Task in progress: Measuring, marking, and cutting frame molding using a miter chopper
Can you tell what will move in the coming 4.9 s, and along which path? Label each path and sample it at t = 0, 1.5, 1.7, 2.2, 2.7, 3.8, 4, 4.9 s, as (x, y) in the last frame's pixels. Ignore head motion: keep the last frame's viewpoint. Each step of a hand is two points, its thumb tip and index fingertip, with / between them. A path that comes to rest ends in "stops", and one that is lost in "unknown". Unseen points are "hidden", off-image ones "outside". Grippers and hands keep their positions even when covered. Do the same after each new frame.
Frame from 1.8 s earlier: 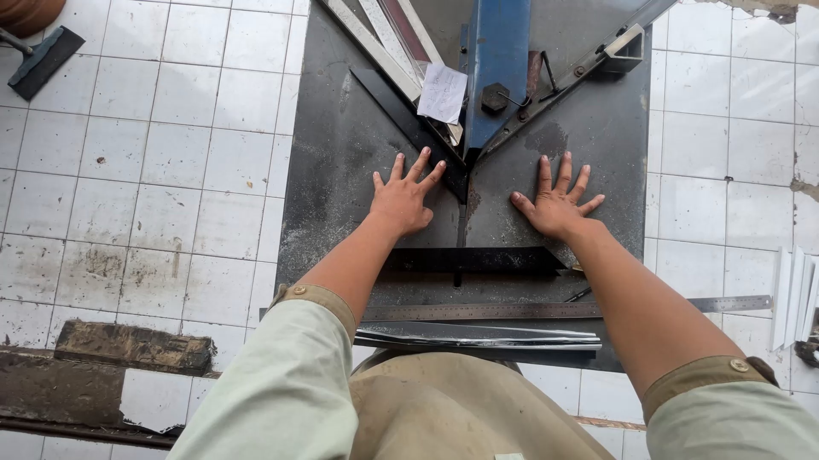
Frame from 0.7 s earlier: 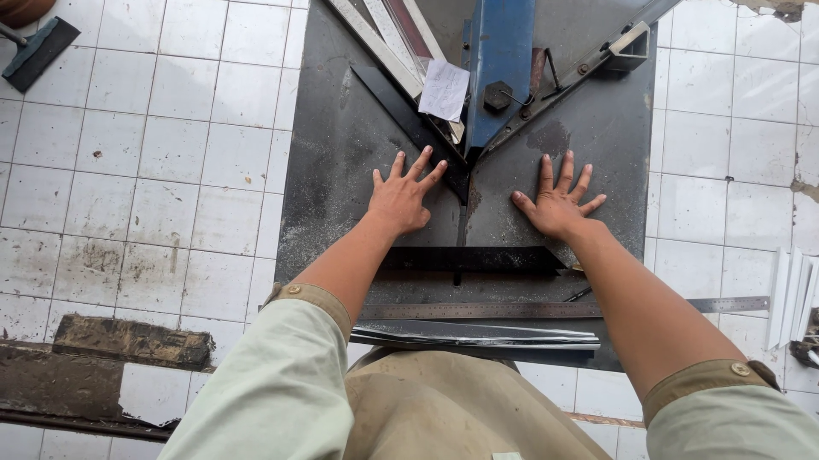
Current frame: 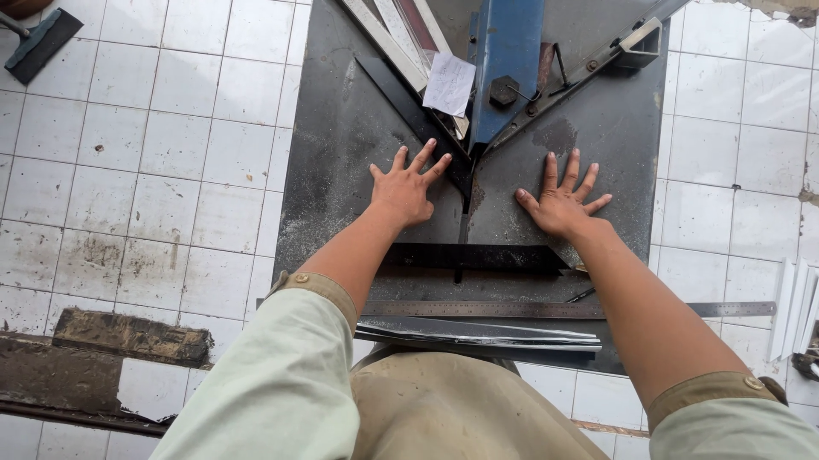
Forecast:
black mitered frame molding with pale wood underside: (413, 123) (402, 196) (431, 243) (476, 320) (501, 359) (399, 317) (371, 325) (373, 282)
long steel ruler: (517, 309) (517, 309) (517, 309) (517, 309) (517, 309) (517, 309) (514, 323) (545, 250)
left hand: (420, 206)/(447, 158) (435, 202)/(455, 176) (468, 238)/(491, 215) (516, 305)/(555, 279) (540, 353)/(561, 306) (341, 292)/(341, 286) (322, 325)/(322, 320) (300, 286)/(320, 261)
right hand: (518, 192)/(552, 155) (561, 193)/(525, 207) (535, 189)/(507, 198) (668, 243)/(632, 194) (678, 249)/(648, 256) (505, 338)/(497, 320) (526, 350)/(521, 334) (562, 285)/(583, 289)

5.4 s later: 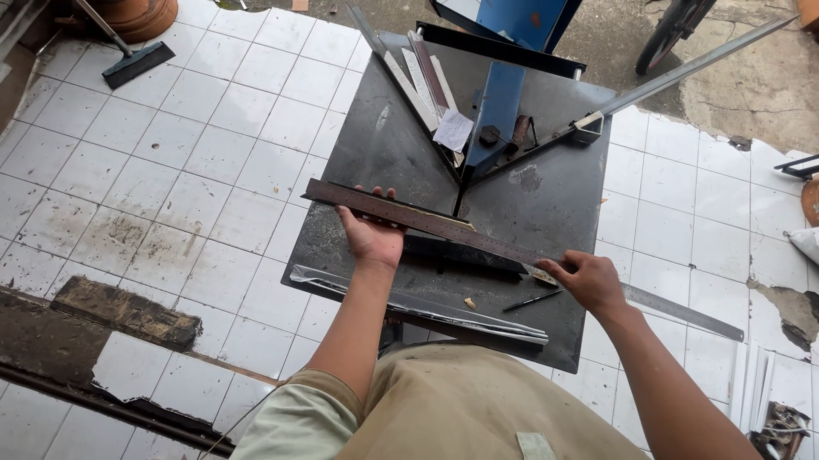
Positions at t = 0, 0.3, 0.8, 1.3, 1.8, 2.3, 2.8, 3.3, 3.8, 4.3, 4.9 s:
black mitered frame molding with pale wood underside: (397, 211) (386, 216) (387, 214) (383, 214) (379, 219) (381, 221) (391, 225) (393, 223) (385, 228) stops
long steel ruler: (518, 254) (514, 258) (521, 259) (530, 256) (528, 260) (530, 265) (519, 276) (513, 274) (483, 267) (481, 264) (474, 256)
black pencil: (531, 300) (531, 300) (531, 300) (531, 300) (531, 300) (531, 300) (531, 300) (531, 300) (518, 307) (532, 288) (483, 243)
left hand: (337, 205)/(359, 189) (335, 208)/(359, 197) (344, 204)/(362, 196) (337, 207)/(357, 197) (330, 214)/(354, 203) (330, 215)/(356, 205) (345, 219)/(371, 212) (351, 214)/(378, 209) (339, 218)/(359, 216) (337, 214)/(356, 214) (343, 210)/(367, 207)
right hand: (542, 260)/(564, 280) (548, 264)/(568, 286) (554, 265)/(571, 283) (554, 256)/(571, 270) (547, 262)/(567, 272) (544, 267)/(565, 272) (547, 281)/(562, 293) (546, 277)/(557, 293) (520, 305)/(522, 299) (523, 277)/(530, 277) (463, 248)/(463, 241)

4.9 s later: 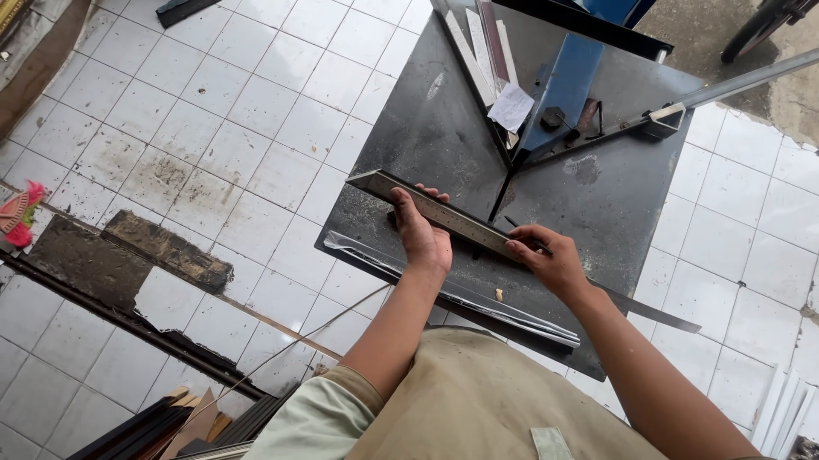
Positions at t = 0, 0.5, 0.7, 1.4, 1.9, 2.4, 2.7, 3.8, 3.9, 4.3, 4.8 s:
long steel ruler: (518, 250) (518, 247) (517, 248) (516, 246) (516, 245) (517, 247) (516, 248) (564, 257) stops
black pencil: (526, 235) (526, 233) (526, 234) (523, 232) (523, 233) (524, 232) (523, 234) (556, 213) (559, 209) (557, 187) (555, 186)
left hand: (392, 189)/(416, 188) (395, 186)/(421, 184) (396, 184)/(422, 184) (393, 182)/(418, 181) (394, 180)/(417, 180) (392, 179)/(415, 180) (391, 181)/(413, 182) (371, 187)/(398, 184) stops
right hand: (510, 243)/(511, 235) (511, 240)/(515, 235) (511, 240)/(515, 235) (512, 238)/(514, 233) (511, 238)/(514, 233) (511, 238)/(513, 234) (510, 241)/(512, 234) (519, 206)/(515, 194) (516, 209)/(512, 199) (523, 209)/(520, 216) (520, 211)/(519, 220)

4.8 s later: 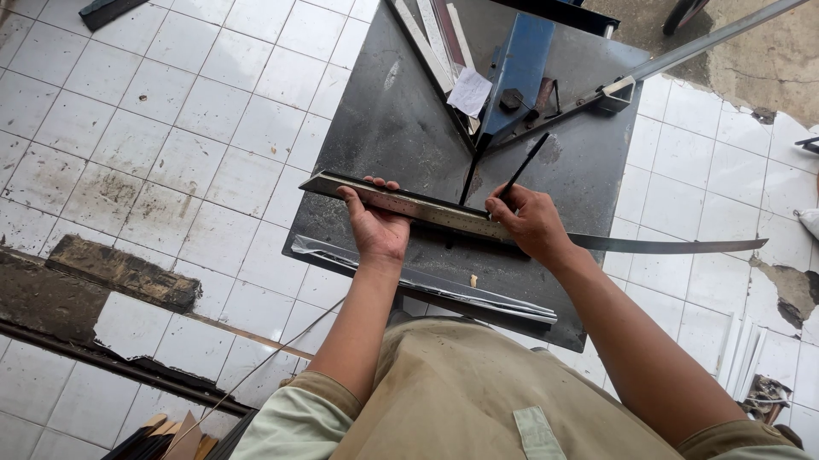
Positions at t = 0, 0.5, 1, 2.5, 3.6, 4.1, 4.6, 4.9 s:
black mitered frame molding with pale wood underside: (395, 194) (395, 193) (394, 193) (381, 203) (420, 208) (455, 166) (562, 126) (565, 124)
long steel ruler: (535, 236) (537, 236) (535, 236) (507, 239) (495, 271) stops
black pencil: (521, 171) (521, 172) (521, 173) (510, 252) (472, 272) stops
left hand: (339, 186)/(367, 180) (338, 186)/(367, 179) (337, 186)/(365, 179) (306, 197)/(333, 189) (394, 176)/(391, 189) (452, 128)/(444, 133) (507, 193)/(491, 181) (492, 188)/(492, 183)
right hand: (489, 199)/(489, 207) (491, 197)/(489, 204) (488, 199)/(488, 207) (518, 247)/(518, 243) (489, 273)/(488, 266) (511, 193)/(487, 195) (547, 149)/(529, 146) (547, 143)/(533, 139)

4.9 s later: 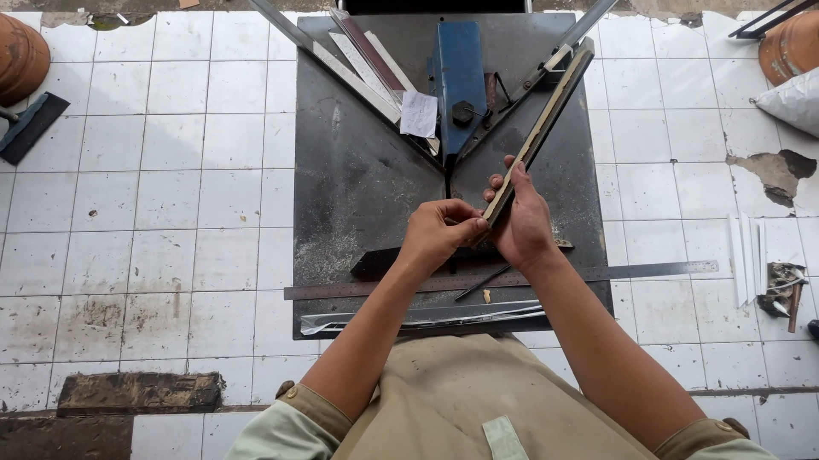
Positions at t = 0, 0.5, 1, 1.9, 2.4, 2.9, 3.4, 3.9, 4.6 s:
black mitered frame molding with pale wood underside: (535, 141) (564, 149) (569, 156) (506, 145) (501, 137) (500, 139) (501, 138) (500, 104) (502, 143)
left hand: (485, 225)/(483, 220) (431, 234)/(446, 221) (498, 234)/(493, 221) (413, 187)/(401, 161) (411, 184)/(399, 158) (411, 184)/(400, 158) (413, 184)/(403, 158) (412, 146)/(403, 124) (411, 184)/(404, 161)
right hand: (523, 164)/(507, 162) (561, 162)/(537, 158) (546, 174)/(533, 177) (494, 169)/(507, 144) (478, 172)/(494, 142) (475, 175)/(491, 146) (478, 175)/(491, 144) (477, 138)/(491, 108) (479, 179)/(494, 150)

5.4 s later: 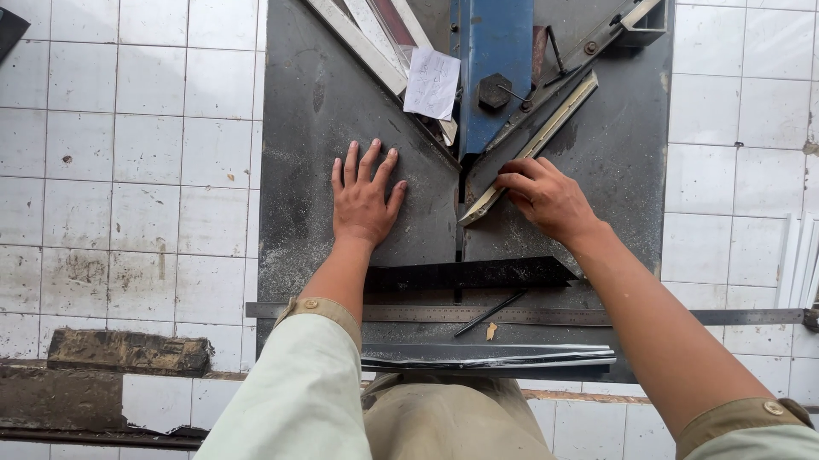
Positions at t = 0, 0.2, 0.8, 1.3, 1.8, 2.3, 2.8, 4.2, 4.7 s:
black mitered frame molding with pale wood underside: (530, 148) (532, 148) (540, 128) (538, 127) (537, 131) (538, 131) (537, 129) (538, 122) (537, 121)
right hand: (508, 191)/(495, 183) (502, 185)/(492, 175) (513, 169)/(523, 135) (498, 173)/(526, 131) (492, 177)/(522, 136) (493, 177)/(523, 136) (493, 177)/(522, 136) (494, 167)/(525, 125) (494, 166)/(524, 124)

